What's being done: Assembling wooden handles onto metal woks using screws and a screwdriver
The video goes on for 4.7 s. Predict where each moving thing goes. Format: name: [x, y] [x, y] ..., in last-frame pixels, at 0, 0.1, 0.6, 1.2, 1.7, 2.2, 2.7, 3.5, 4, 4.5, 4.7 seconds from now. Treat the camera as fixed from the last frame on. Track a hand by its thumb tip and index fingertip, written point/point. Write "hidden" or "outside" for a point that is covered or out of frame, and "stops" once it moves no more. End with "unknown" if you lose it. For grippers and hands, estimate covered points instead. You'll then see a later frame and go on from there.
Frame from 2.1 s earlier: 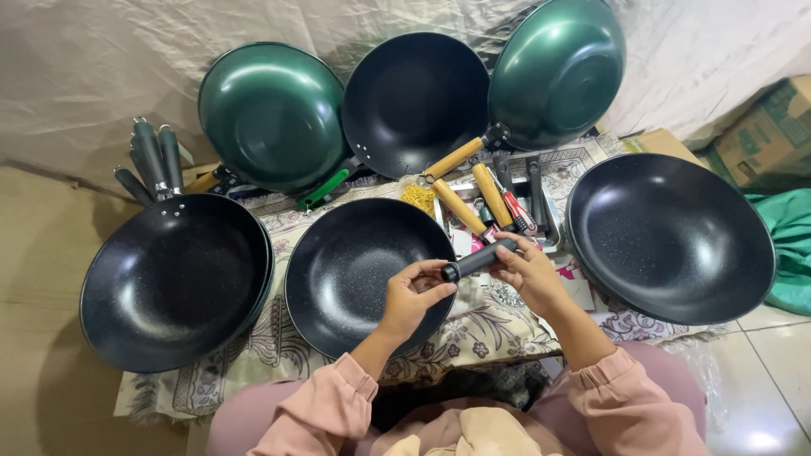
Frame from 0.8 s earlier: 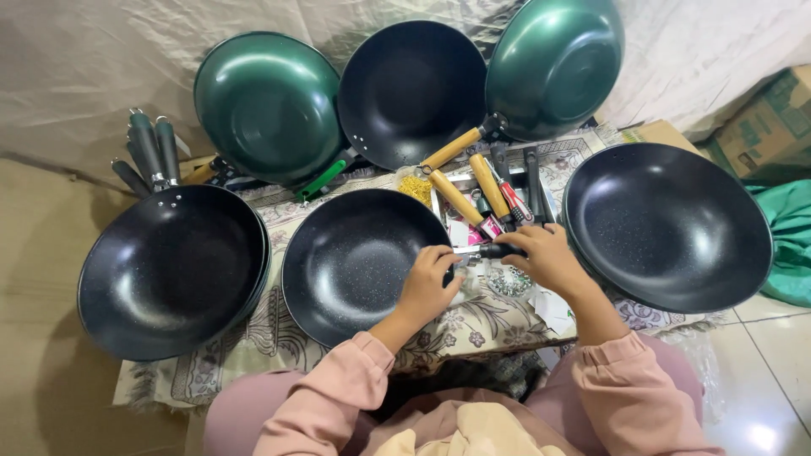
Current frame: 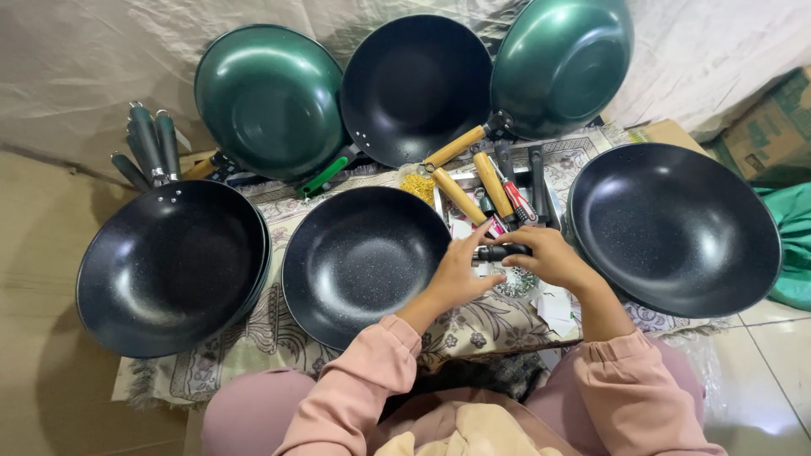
left hand: [503, 282]/[490, 223] [503, 269]/[478, 217] [475, 382]/[471, 369] [479, 276]/[476, 245] [475, 268]/[472, 255] [472, 268]/[470, 255] [472, 270]/[470, 255] [471, 271]/[468, 256] [472, 271]/[471, 252] [485, 270]/[480, 249] [484, 266]/[478, 250]

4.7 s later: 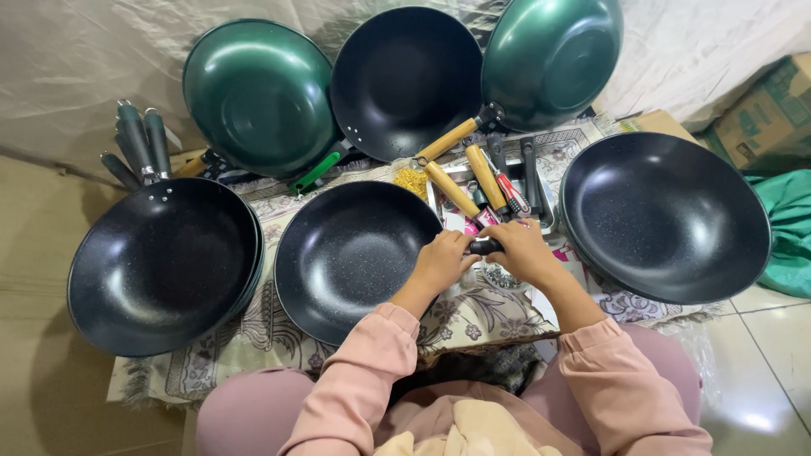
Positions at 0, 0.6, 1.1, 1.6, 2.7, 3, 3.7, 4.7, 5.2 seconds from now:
black wok handle grip: [489, 247] [505, 243] [516, 240] stops
green handle end cap with long ring bolt: hidden hidden hidden hidden [459, 208] [490, 233] [497, 240] [526, 224] [558, 210]
left hand: [479, 258]/[473, 242] [480, 239]/[472, 216] [491, 218]/[491, 209] [490, 207]/[489, 204] [467, 216]/[478, 219] [487, 244]/[495, 254] [481, 249]/[489, 226] [510, 221]/[513, 199] [534, 208]/[556, 197]
right hand: [487, 262]/[484, 237] [513, 213]/[512, 203] [498, 220]/[507, 211] [500, 211]/[509, 210] [487, 255]/[480, 248] [514, 210]/[506, 200] [539, 223]/[538, 213] [543, 228]/[538, 213] [569, 206]/[563, 203]

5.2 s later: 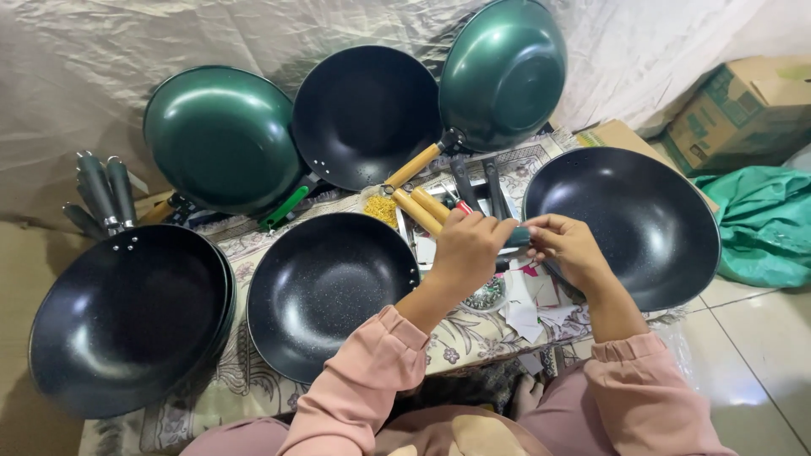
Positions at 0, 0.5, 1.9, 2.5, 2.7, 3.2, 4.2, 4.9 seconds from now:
black wok handle grip: [498, 266] [498, 266] [459, 243] [460, 245] [461, 246] [457, 243] [457, 238] [465, 235]
green handle end cap with long ring bolt: [517, 236] [539, 212] [557, 219] [539, 222] [516, 229] [493, 229] [486, 227] [486, 228]
left hand: [493, 236]/[511, 225] [484, 208]/[494, 181] [452, 258]/[436, 248] [448, 265]/[433, 248] [449, 266]/[433, 250] [451, 261]/[435, 246] [457, 259]/[443, 230] [482, 238]/[473, 223]
right hand: [529, 230]/[523, 227] [553, 209]/[544, 209] [572, 209]/[570, 208] [555, 209]/[554, 208] [536, 213]/[532, 215] [500, 235]/[505, 224] [491, 232]/[484, 219] [506, 231]/[490, 211]

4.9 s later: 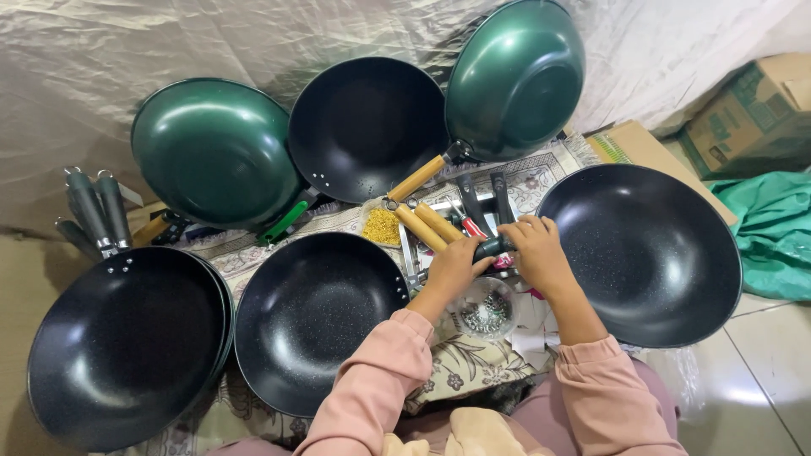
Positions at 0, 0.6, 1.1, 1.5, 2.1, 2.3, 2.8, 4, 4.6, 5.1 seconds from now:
right hand: [517, 249]/[500, 229] [517, 231]/[513, 231] [519, 239]/[511, 238] [514, 238]/[511, 237] [516, 235]/[516, 234] [518, 243]/[513, 240] [519, 233]/[514, 231] [517, 237]/[514, 232] [517, 239]/[514, 234] [512, 248]/[512, 239]

